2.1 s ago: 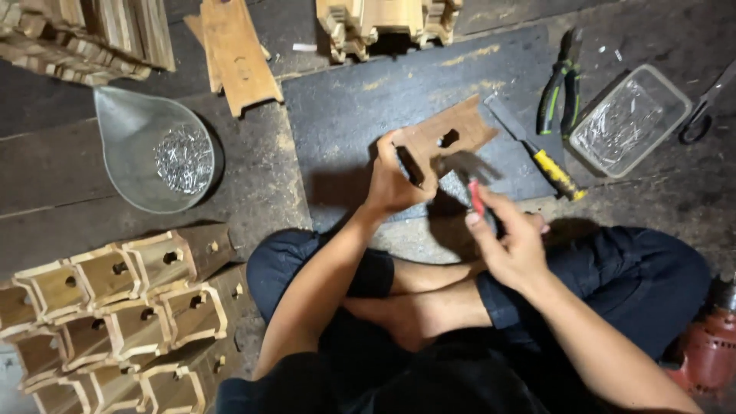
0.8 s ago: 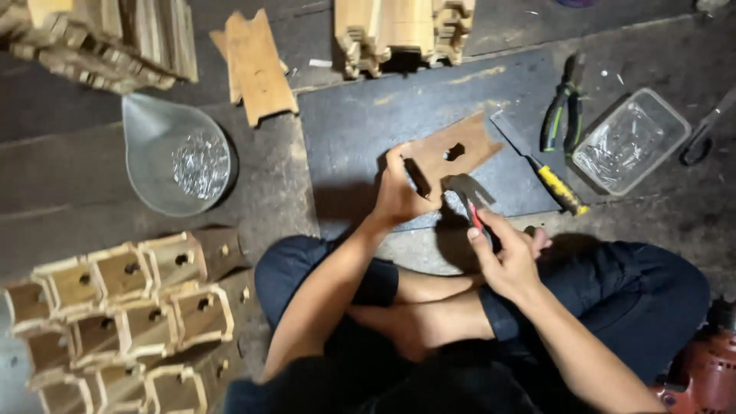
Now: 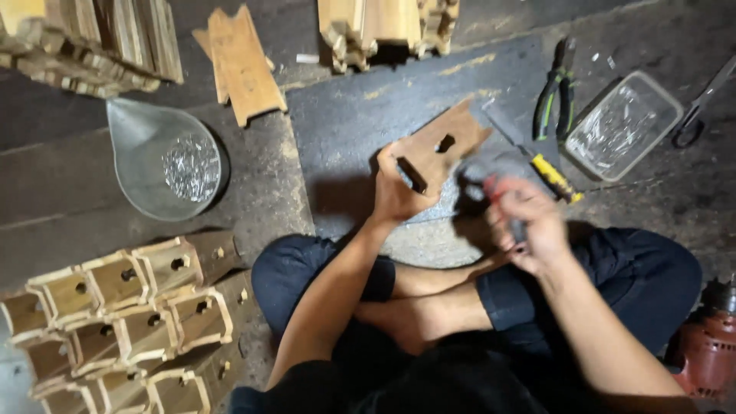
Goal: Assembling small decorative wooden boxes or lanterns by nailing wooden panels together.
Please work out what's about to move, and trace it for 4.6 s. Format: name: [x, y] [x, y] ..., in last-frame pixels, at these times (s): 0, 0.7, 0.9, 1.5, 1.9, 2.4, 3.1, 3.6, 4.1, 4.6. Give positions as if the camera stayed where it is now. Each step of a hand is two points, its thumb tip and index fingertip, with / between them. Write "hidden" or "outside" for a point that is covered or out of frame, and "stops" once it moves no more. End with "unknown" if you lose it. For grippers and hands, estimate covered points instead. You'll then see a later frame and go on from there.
claw hammer with red and black handle: [497, 195] [492, 201] [518, 186] [504, 180] [480, 194] [534, 177] [478, 193] [547, 220] [460, 196] [505, 203]
left hand: [437, 188]/[397, 148] [437, 183]/[425, 165] [435, 191]/[414, 163] [433, 190]/[398, 148] [431, 191]/[394, 144] [431, 182]/[387, 140] [424, 169]/[381, 133] [421, 167]/[383, 146] [427, 179]/[384, 140] [408, 159]/[412, 144]
right hand: [502, 196]/[501, 188] [501, 210]/[504, 199] [524, 194]/[522, 180] [507, 188]/[507, 175] [488, 200]/[493, 195] [531, 219]/[551, 171] [485, 219]/[489, 200] [547, 260]/[562, 235] [469, 213]/[464, 198] [514, 212]/[514, 199]

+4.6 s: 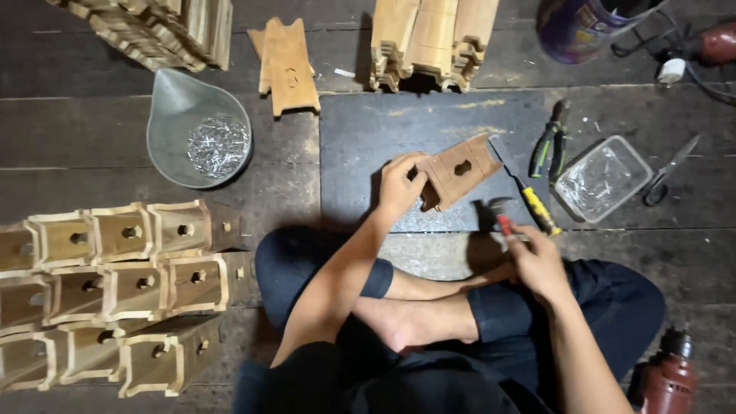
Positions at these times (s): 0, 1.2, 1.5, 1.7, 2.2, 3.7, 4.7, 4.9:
wooden lantern box with keyhole cutouts: [459, 170] [519, 260] [526, 268] [505, 257] [435, 170] [453, 178] [457, 170] [457, 169]
claw hammer with red and black handle: [504, 223] [425, 272] stops
left hand: [423, 171]/[429, 158] [479, 362]/[464, 281] [499, 338]/[467, 264] [502, 296]/[447, 229] [424, 144]/[432, 149] [429, 188]/[417, 162] [433, 197]/[434, 171] [434, 202]/[433, 171]
right hand: [510, 234]/[510, 224] [543, 261]/[568, 237] [522, 252]/[572, 235] [514, 228]/[560, 234] [593, 175]/[606, 166] [595, 188]/[592, 179] [501, 186]/[503, 185] [457, 187]/[456, 187]

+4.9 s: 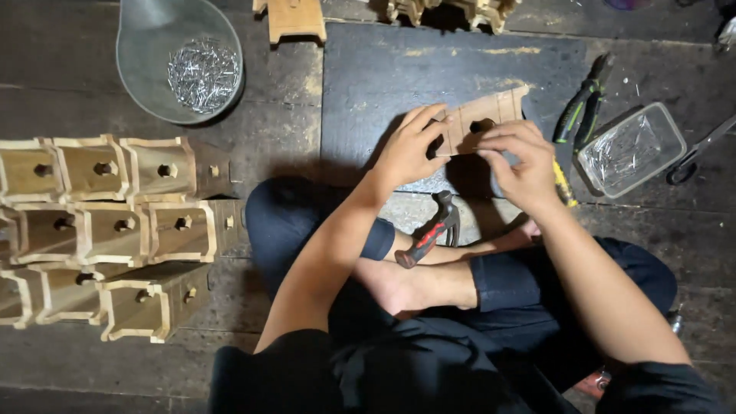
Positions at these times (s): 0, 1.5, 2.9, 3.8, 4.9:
claw hammer with red and black handle: [430, 232] [430, 232] [545, 183] [488, 169] [508, 174]
right hand: [480, 145]/[478, 145] [462, 146]/[459, 151] [526, 206]/[557, 172] [483, 191]/[485, 174] [502, 203]/[503, 194]

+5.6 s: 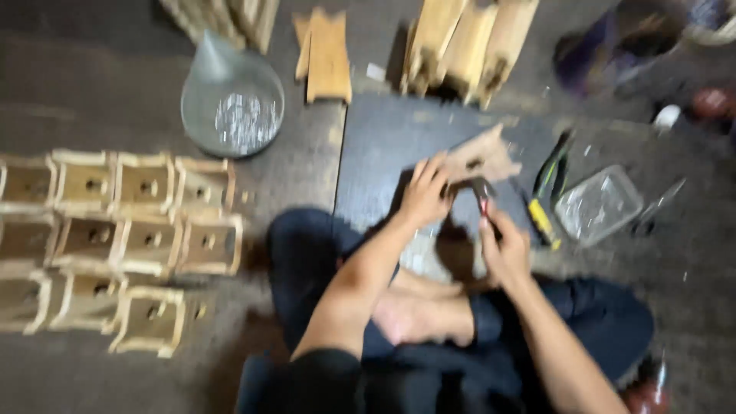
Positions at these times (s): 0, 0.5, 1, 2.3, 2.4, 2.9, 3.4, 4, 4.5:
wooden lantern box with keyhole cutouts: [475, 162] [475, 158] [452, 140] [450, 172] [448, 172] stops
claw hammer with red and black handle: [484, 207] [501, 231] [425, 248] [425, 248] [425, 248] [425, 248] [425, 248] [425, 248] [419, 237]
left hand: [452, 191]/[451, 173] [455, 193]/[452, 141] [424, 167]/[420, 149] [433, 205]/[422, 162] [433, 207]/[422, 162] [433, 205]/[423, 161] [432, 205]/[423, 162] [436, 202]/[422, 158] [442, 194]/[440, 162]
right hand: [483, 221]/[485, 207] [502, 254]/[505, 241] [580, 209]/[587, 206] [508, 184]/[510, 184] [467, 186]/[467, 187] [457, 187]/[457, 192] [459, 189]/[459, 191] [456, 189]/[456, 181] [406, 228]/[408, 240]

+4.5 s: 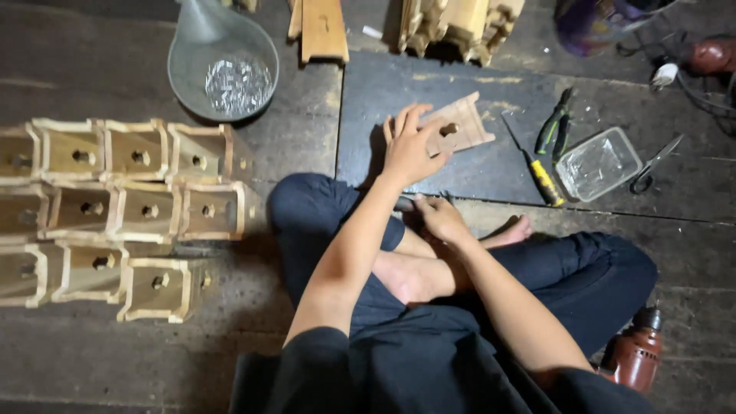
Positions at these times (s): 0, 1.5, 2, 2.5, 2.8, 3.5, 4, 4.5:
wooden lantern box with keyhole cutouts: [451, 129] [453, 129] [447, 128] [453, 131] [454, 129] [455, 126] [450, 124] [454, 157]
claw hammer with red and black handle: [421, 206] [568, 165] [628, 163] [486, 165] [501, 164] [484, 163] [487, 171] [507, 201]
left hand: [447, 157]/[444, 125] [437, 150]/[444, 124] [417, 129]/[422, 93] [432, 166]/[442, 115] [430, 165]/[441, 114] [436, 155]/[442, 116] [434, 146]/[440, 113] [427, 162]/[431, 118]
right hand: [410, 195]/[412, 207] [549, 179]/[573, 166] [578, 186]/[644, 152] [487, 189]/[495, 163] [479, 188]/[487, 163] [481, 186]/[493, 165] [481, 194]/[494, 172] [518, 227]/[518, 211]

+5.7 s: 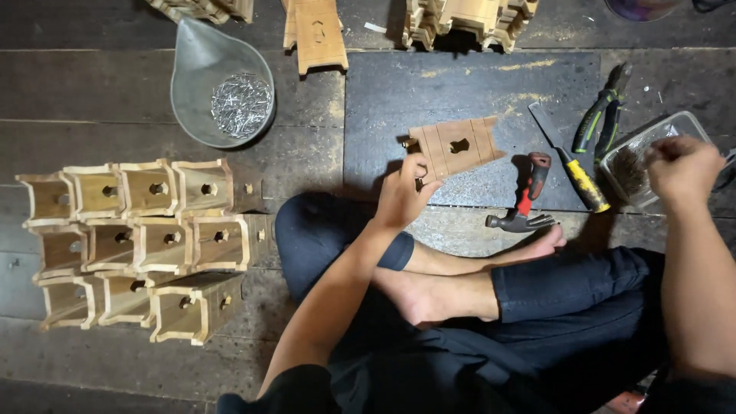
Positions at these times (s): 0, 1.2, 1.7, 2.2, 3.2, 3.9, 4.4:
claw hammer with red and black handle: [526, 200] [526, 200] [526, 213] [565, 192] [539, 197] [517, 192] [525, 180]
left hand: [439, 186]/[424, 164] [443, 187]/[430, 166] [477, 168]/[474, 158] [470, 164]/[469, 172] [463, 173]/[465, 132] stops
right hand: [656, 151]/[655, 146] [478, 164]/[471, 152] [530, 208]/[528, 207] [561, 211]/[563, 177] [512, 213]/[525, 187] [494, 215]/[504, 195] [500, 210]/[508, 190]

